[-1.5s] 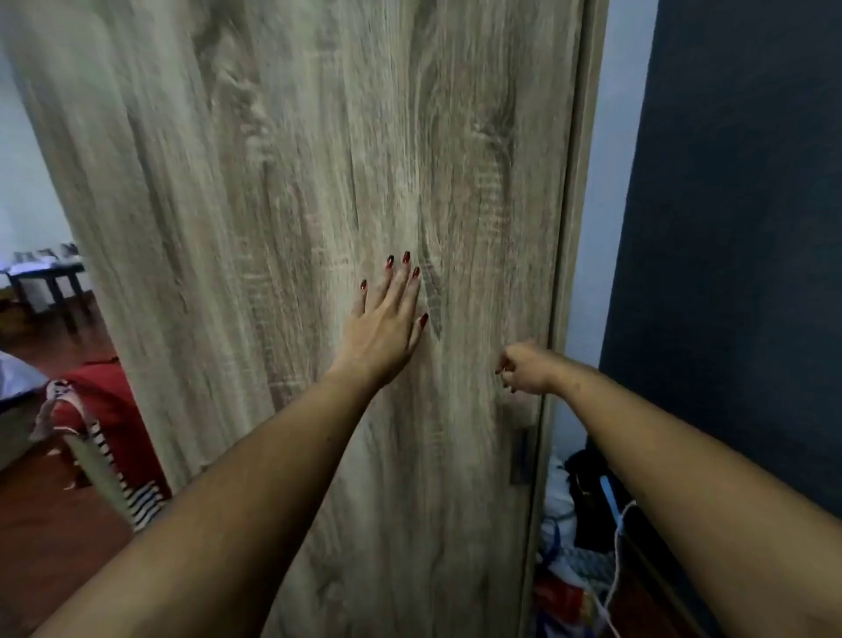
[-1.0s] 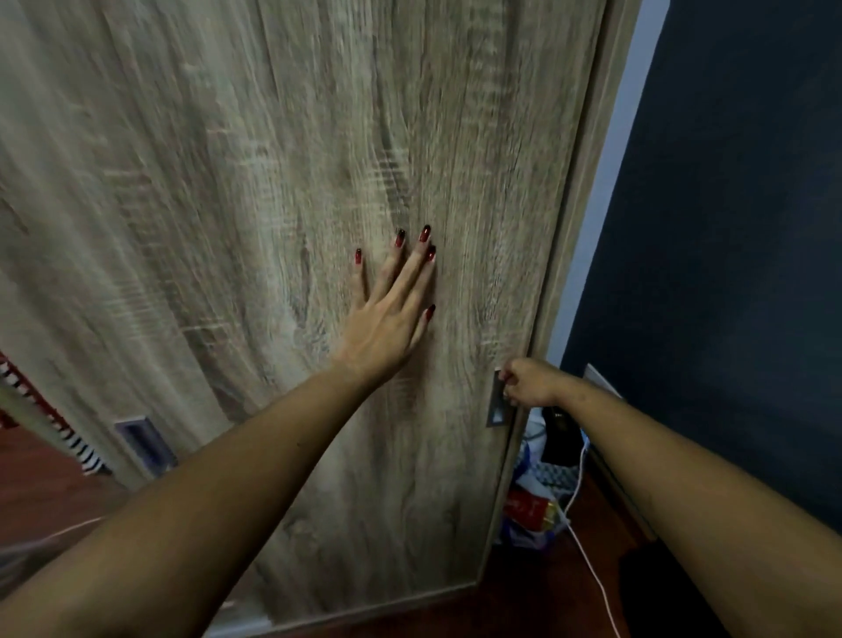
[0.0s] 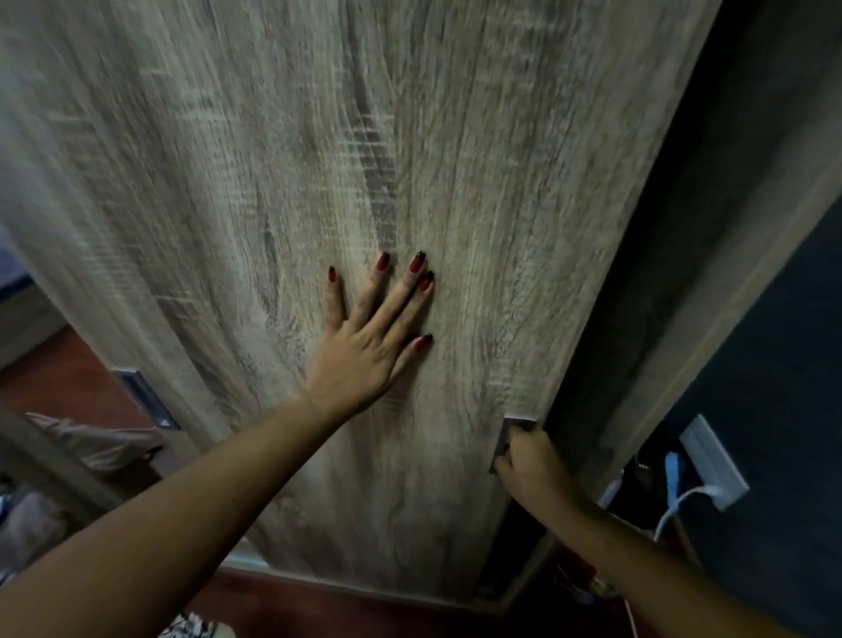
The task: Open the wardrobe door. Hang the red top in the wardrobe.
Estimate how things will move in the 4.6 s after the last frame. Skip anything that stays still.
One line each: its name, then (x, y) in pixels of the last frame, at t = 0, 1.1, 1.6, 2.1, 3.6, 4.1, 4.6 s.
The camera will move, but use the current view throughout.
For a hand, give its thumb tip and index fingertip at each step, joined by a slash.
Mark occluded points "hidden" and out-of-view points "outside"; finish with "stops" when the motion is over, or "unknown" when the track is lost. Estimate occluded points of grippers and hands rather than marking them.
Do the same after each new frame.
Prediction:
wooden sliding wardrobe door: (296, 257) outside outside outside stops
red polo shirt: outside outside outside outside hidden (117, 374) (314, 350)
left hand: (417, 330)/(413, 274) (99, 317)/(49, 266) (8, 353)/outside outside unknown
right hand: (494, 446)/(500, 444) (283, 420)/(241, 390) (188, 440)/(152, 399) outside unknown

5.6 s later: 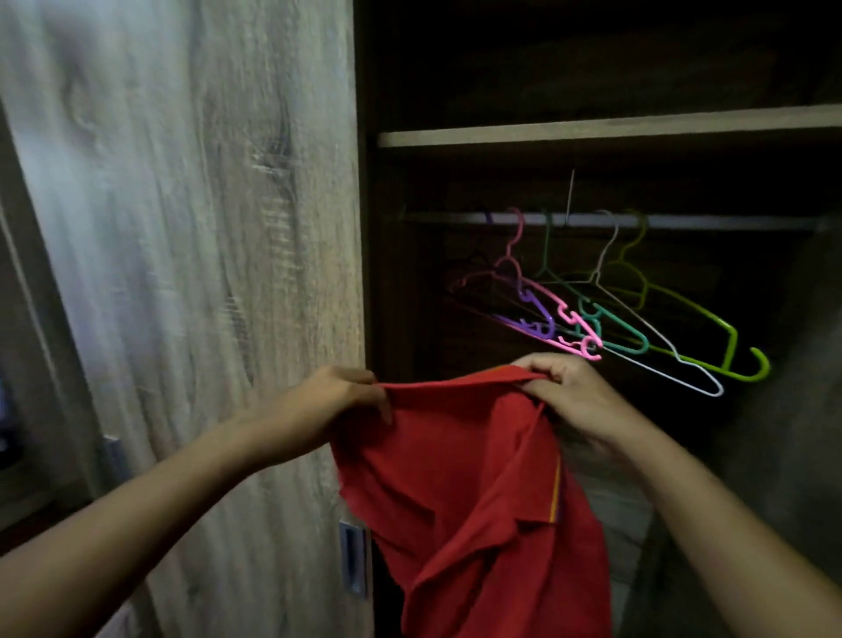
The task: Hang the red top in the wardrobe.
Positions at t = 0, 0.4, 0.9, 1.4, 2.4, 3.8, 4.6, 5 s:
red polo shirt: (487, 513) (413, 489) (386, 464) (412, 506) (478, 543) (475, 592) (484, 589) (463, 595)
purple plastic hanger: (524, 306) (524, 306) (495, 307) (485, 393) (607, 554) (494, 444) (508, 423) (503, 431)
left hand: (365, 409)/(396, 411) (354, 343)/(373, 332) (346, 319)/(376, 310) (366, 357)/(402, 338) (444, 382)/(465, 365) (417, 475)/(435, 412) (409, 490)/(396, 455) (393, 462)/(388, 454)
right hand: (508, 386)/(493, 383) (464, 343)/(459, 351) (510, 300)/(500, 287) (506, 389)/(499, 382) (566, 499)/(558, 527) (466, 424)/(480, 416) (491, 397)/(508, 401) (485, 408)/(501, 404)

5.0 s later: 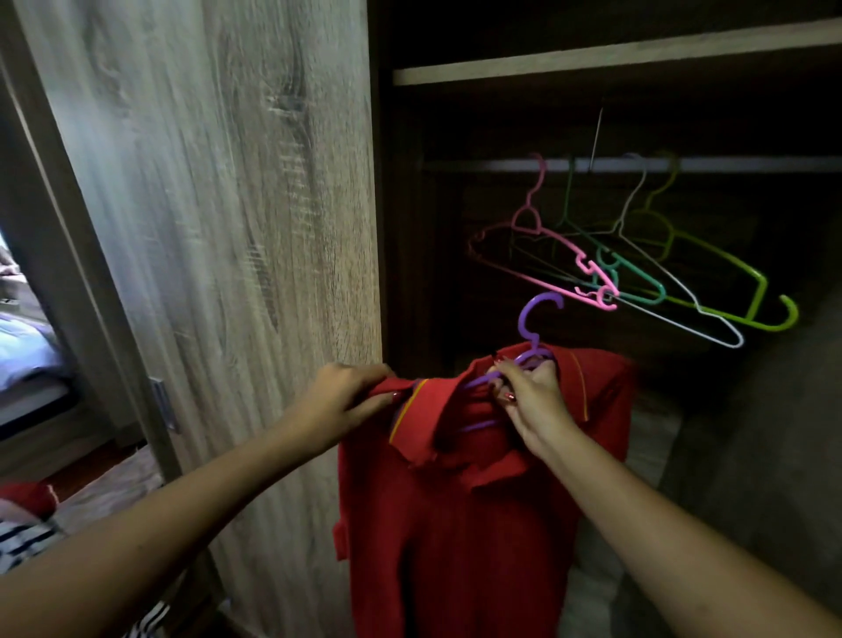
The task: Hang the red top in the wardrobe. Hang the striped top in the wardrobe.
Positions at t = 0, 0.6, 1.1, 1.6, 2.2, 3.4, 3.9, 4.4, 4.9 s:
red polo shirt: (467, 513) (459, 511) (474, 485) (442, 369) (434, 357) hidden hidden hidden hidden
purple plastic hanger: (513, 375) (515, 367) (484, 357) (477, 231) hidden hidden hidden hidden hidden
white and navy striped polo shirt: (29, 549) (29, 549) (29, 549) (29, 549) (29, 549) (29, 549) outside outside outside
left hand: (405, 395)/(402, 390) (375, 445)/(342, 439) (432, 390)/(410, 403) (441, 225)/(433, 240) (439, 222)/(440, 225) outside outside outside outside
right hand: (497, 354)/(514, 350) (496, 341)/(512, 348) (473, 337)/(470, 352) (487, 327)/(480, 310) (494, 306)/(482, 292) (92, 457)/(70, 452) outside outside outside

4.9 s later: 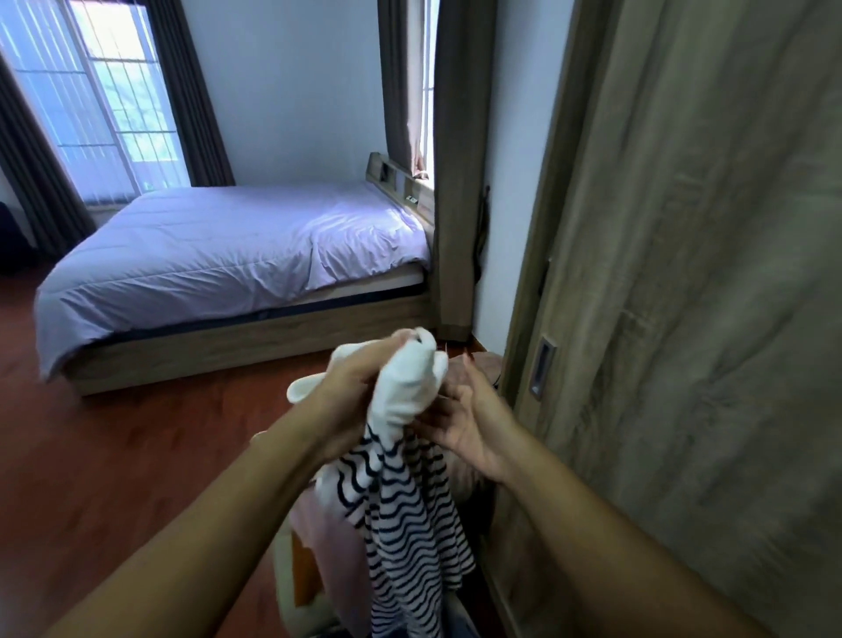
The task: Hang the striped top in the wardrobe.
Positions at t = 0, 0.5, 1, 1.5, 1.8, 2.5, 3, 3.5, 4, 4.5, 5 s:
white and navy striped polo shirt: (401, 480) outside hidden hidden outside hidden hidden outside outside outside hidden
left hand: (408, 349)/(422, 359) outside unknown
right hand: (453, 361)/(413, 379) (763, 618)/outside unknown

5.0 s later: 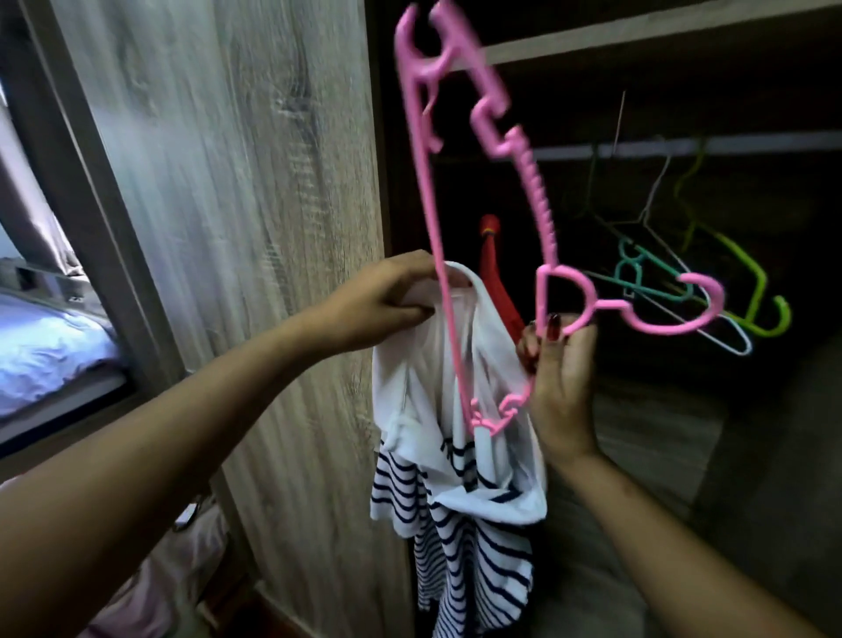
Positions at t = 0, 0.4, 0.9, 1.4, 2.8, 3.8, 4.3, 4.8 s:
white and navy striped polo shirt: (458, 467) (431, 478) (401, 486) (403, 494) (407, 541) (585, 519) (657, 455) (516, 313)
pink plastic hanger: (497, 263) (474, 383) (471, 329) (456, 401) (422, 438) (524, 393) (583, 302) (524, 171)
left hand: (422, 314)/(459, 284) (326, 321)/(362, 300) (323, 338)/(375, 314) (320, 336)/(355, 324) (371, 403)/(368, 391) (481, 358)/(490, 359) (484, 335)/(493, 323) (530, 363)/(540, 326)
right hand: (549, 327)/(544, 331) (528, 388)/(530, 396) (532, 352)/(526, 357) (519, 410)/(510, 418) (519, 464)/(519, 473) (686, 430)/(654, 423) (656, 309)/(671, 324) (530, 205)/(543, 220)

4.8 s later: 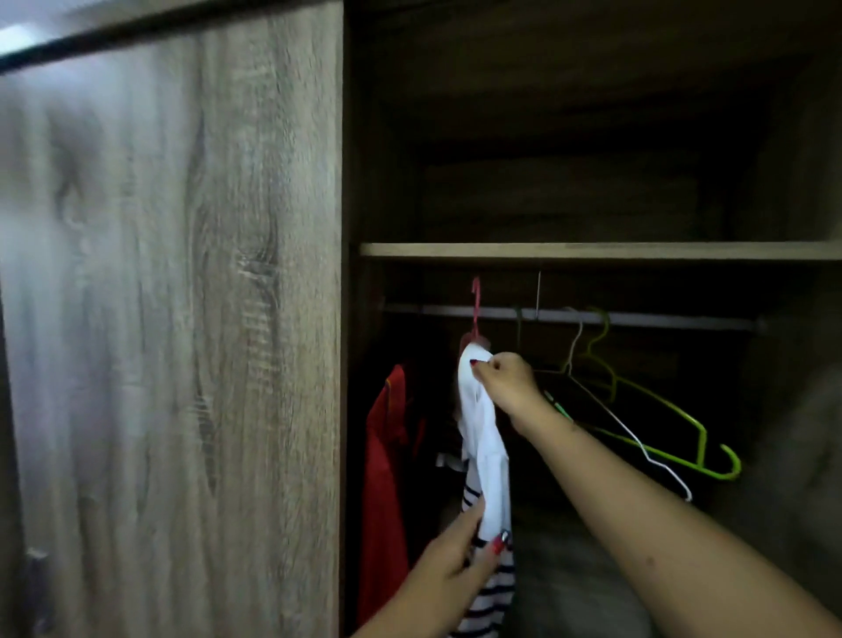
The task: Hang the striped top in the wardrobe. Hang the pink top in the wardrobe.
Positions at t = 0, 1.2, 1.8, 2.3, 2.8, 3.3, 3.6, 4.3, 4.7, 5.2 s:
white and navy striped polo shirt: (484, 487) hidden hidden hidden hidden (504, 584) stops
pink plastic hanger: (474, 339) hidden hidden hidden hidden hidden (461, 379) stops
left hand: (497, 537)/(502, 492) outside outside outside outside outside outside outside/(169, 603) outside outside
right hand: (476, 364)/(492, 381) (141, 562)/(117, 554) outside outside outside outside outside (238, 632)/outside (245, 612)/(279, 637) (483, 556)/(503, 573)

